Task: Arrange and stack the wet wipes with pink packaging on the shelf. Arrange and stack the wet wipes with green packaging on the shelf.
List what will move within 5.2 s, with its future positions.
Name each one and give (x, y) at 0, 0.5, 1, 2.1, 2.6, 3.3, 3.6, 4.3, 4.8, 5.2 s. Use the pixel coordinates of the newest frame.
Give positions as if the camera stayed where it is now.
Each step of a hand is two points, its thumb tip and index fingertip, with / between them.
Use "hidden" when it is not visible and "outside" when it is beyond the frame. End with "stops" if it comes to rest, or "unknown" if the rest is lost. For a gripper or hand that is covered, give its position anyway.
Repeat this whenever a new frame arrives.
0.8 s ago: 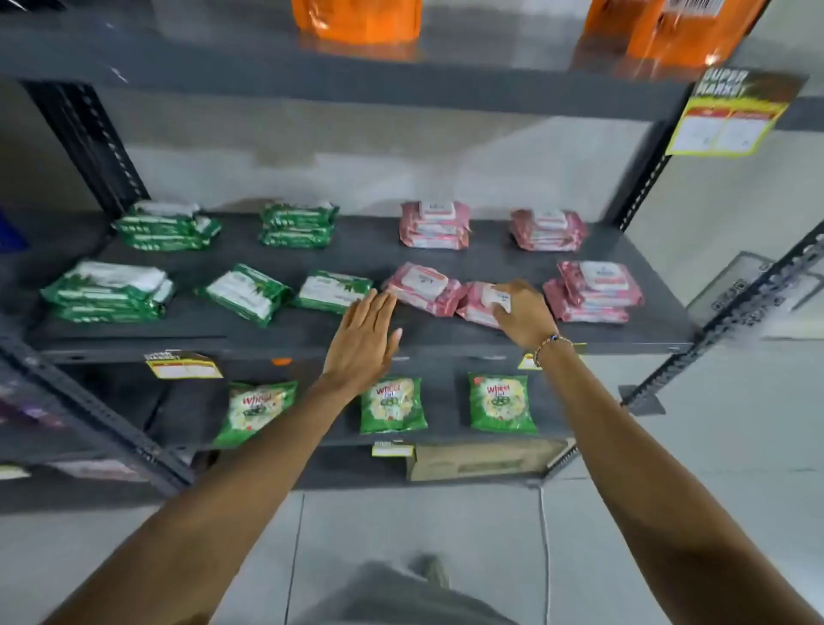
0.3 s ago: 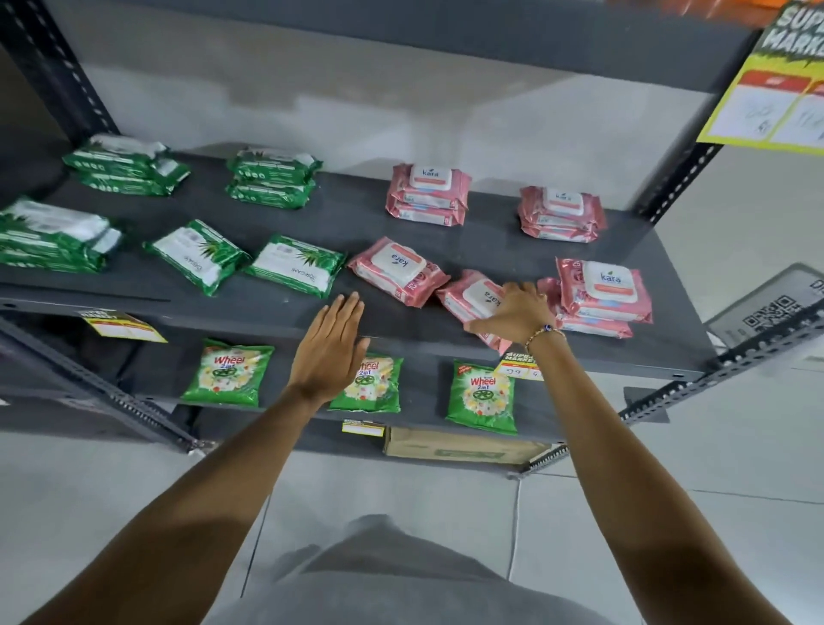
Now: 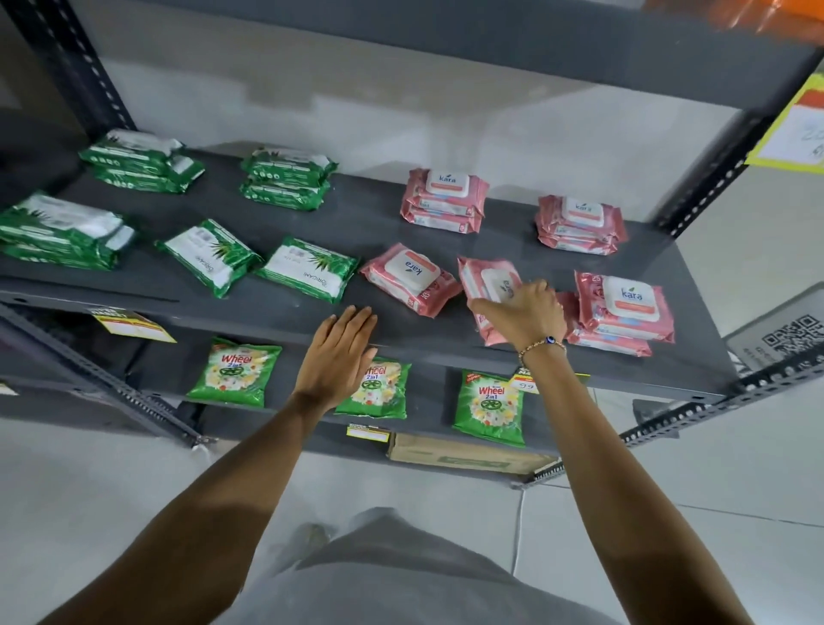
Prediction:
pink wet wipes pack: (493, 295) (409, 261) (419, 260) (446, 267) (444, 273) (446, 277) (460, 278) stops
pink wet wipes pack: (411, 278) (411, 278) (435, 295) (445, 302) (438, 311) (444, 315) (469, 316) stops
green wet wipes pack: (308, 269) (308, 269) (308, 269) (308, 269) (308, 269) (308, 269) (308, 269) (299, 267) (214, 197) (181, 234)
green wet wipes pack: (209, 255) (209, 255) (209, 255) (209, 255) (209, 255) (209, 255) (209, 251) (184, 252) stops
left hand: (369, 350)/(364, 324) (361, 340)/(354, 317) (411, 257)/(404, 285) (434, 246)/(437, 280) (433, 255)/(433, 280) (410, 238)/(392, 249) (191, 265)/(195, 263) (156, 314)/(161, 290) stops
right hand: (474, 305)/(524, 294) (395, 285)/(427, 253) (419, 261)/(433, 289) (470, 269)/(463, 279) (465, 284)/(466, 290) (485, 268)/(493, 284) (337, 251)/(335, 245) (285, 289)/(327, 254) (201, 221)/(247, 186) (178, 262)/(195, 218)

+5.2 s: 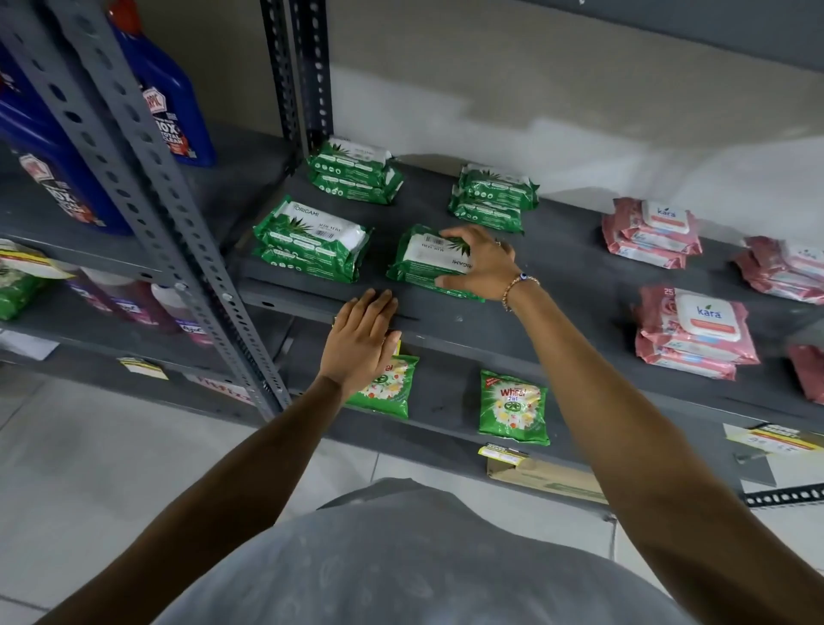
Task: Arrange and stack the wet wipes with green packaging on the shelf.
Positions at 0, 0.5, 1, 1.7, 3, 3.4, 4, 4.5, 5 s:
green wet wipes pack: (435, 254) (443, 250) (470, 259) (474, 260) (493, 275) (494, 274) (507, 275) stops
green wet wipes pack: (427, 276) (452, 274) (469, 289) (472, 292) (488, 306) (488, 307) (502, 306) stops
left hand: (393, 327)/(385, 305) (455, 250)/(438, 298) (437, 249)/(400, 268) (460, 241)/(427, 262) (469, 255)/(454, 277) (471, 254)/(453, 279) (507, 236)/(482, 213) (529, 275)/(499, 246) (525, 281)/(496, 249)
right hand: (434, 283)/(441, 237) (450, 256)/(481, 280) (506, 240)/(513, 272) (494, 272)/(505, 277) (511, 276)/(515, 293) (516, 270)/(518, 295) (610, 250)/(596, 257) (693, 301)/(698, 283) (689, 306)/(696, 285)

